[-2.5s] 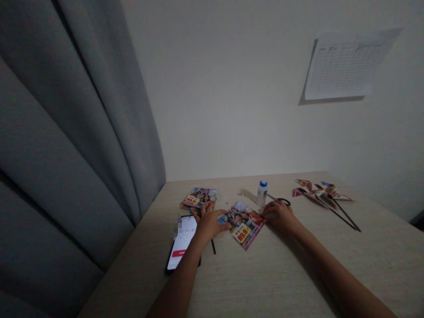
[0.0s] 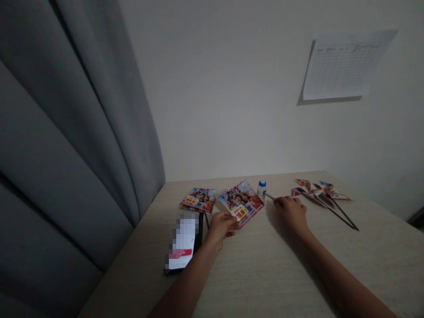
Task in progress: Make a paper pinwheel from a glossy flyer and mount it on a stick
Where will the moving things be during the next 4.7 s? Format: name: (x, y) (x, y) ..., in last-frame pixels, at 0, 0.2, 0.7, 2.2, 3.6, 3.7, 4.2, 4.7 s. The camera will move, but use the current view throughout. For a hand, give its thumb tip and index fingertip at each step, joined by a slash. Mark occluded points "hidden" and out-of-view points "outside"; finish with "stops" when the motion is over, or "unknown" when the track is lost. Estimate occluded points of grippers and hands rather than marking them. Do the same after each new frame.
square glossy flyer sheet: (241, 203) (240, 203) (239, 199) (229, 192) (226, 188) stops
black-handled scissors: (276, 201) (278, 201) (278, 208) (255, 217) (252, 223) stops
left hand: (239, 217)/(234, 218) (239, 217)/(234, 217) (237, 211)/(233, 209) (235, 206)/(228, 206) (234, 205)/(229, 203) stops
right hand: (278, 203)/(276, 202) (288, 207)/(280, 202) (284, 212)/(285, 207) (254, 222)/(253, 215) (252, 230)/(250, 227) stops

